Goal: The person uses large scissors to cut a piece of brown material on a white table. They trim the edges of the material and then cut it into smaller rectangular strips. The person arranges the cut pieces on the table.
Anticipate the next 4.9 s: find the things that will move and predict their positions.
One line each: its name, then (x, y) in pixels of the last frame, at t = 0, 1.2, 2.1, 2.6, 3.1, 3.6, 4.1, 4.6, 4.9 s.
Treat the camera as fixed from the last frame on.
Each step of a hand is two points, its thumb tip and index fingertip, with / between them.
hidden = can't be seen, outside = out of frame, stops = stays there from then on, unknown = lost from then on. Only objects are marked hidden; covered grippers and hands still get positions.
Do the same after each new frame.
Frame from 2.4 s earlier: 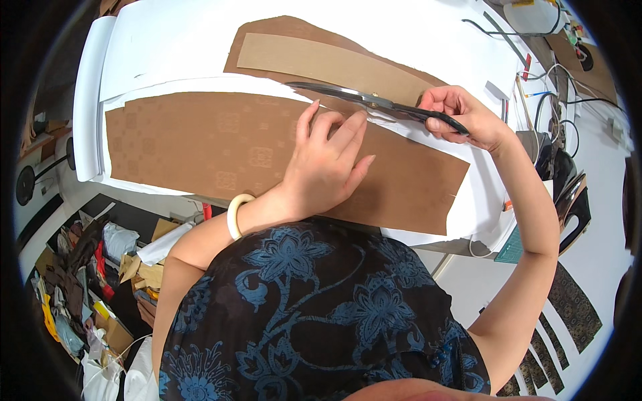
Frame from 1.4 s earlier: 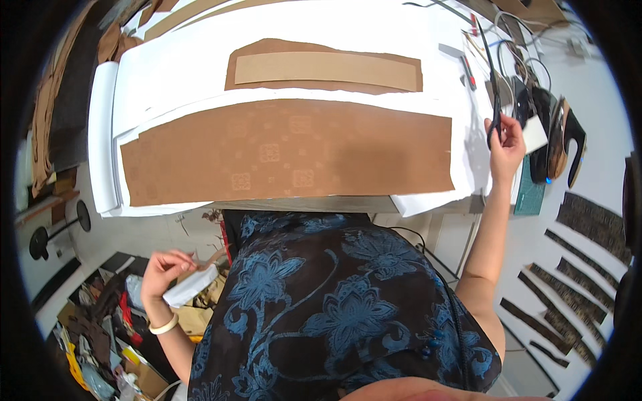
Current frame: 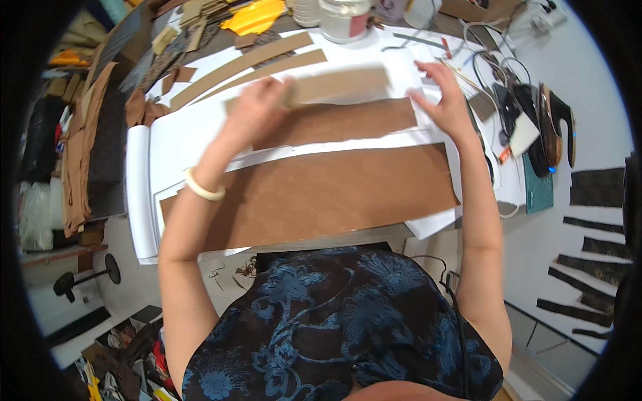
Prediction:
narrow brown fabric piece: (336, 121) (502, 119) (445, 104) (382, 86) (308, 34) (334, 103) (326, 105) (326, 106) (325, 116)
tan cardboard strip: (313, 87) (254, 78) stops
tan cardboard strip: (236, 64) (236, 64) (236, 64) (236, 64) (236, 64) (236, 64) (236, 64) (236, 64) (207, 64)
white paper sheet: hidden (319, 109) (195, 171) (196, 177) (189, 156) stops
left hand: (277, 109)/(286, 79) (246, 153)/(254, 131) (128, 203)/(127, 188) (301, 120)/(300, 89) (308, 73)/(313, 58) (263, 96)/(262, 105) (258, 102)/(249, 111) (254, 104)/(237, 98) (206, 80)/(196, 70)
right hand: (416, 94)/(419, 71) (570, 84)/(578, 84) (500, 28)/(500, 9) outside unknown

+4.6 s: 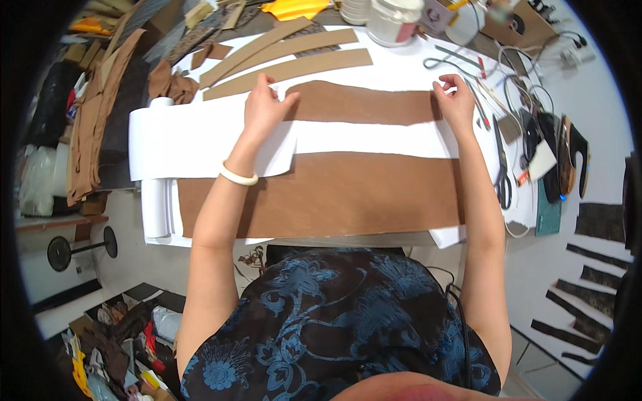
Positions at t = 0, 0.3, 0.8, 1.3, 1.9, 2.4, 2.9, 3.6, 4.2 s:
tan cardboard strip: (252, 47) (256, 44) (301, 47) (371, 97) (368, 103) stops
small brown fabric scrap: (210, 53) (210, 53) (210, 53) (210, 53) (275, 73) (278, 73) (227, 59) stops
left hand: (289, 92)/(272, 84) (238, 61)/(229, 50) (256, 67)/(266, 49) (337, 109)/(347, 94) (263, 65)/(269, 55) (273, 63)/(268, 61) (227, 36)/(222, 35) (306, 115)/(306, 94) (302, 116)/(300, 95)
right hand: (434, 85)/(440, 82) (405, 76)/(406, 73) (492, 142)/(495, 138) (468, 148)/(471, 141) (455, 136)/(455, 133) (430, 126)/(431, 123) (454, 125)/(455, 122) (439, 118)/(440, 113) (434, 121)/(438, 116)

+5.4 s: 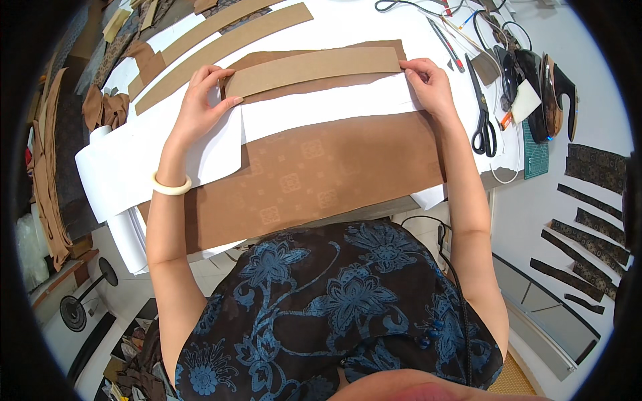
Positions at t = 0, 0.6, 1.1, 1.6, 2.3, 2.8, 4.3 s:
left hand: (238, 100)/(233, 74) (246, 75)/(242, 67) (309, 49)/(306, 46) (311, 48)/(309, 49) (261, 63)/(269, 58) outside (139, 206)/(112, 146)
right hand: (406, 70)/(400, 65) (391, 48)/(391, 45) (344, 45)/(346, 44) (347, 41)/(348, 42) (424, 43)/(414, 42) (417, 69)/(416, 59) (391, 69)/(383, 45)

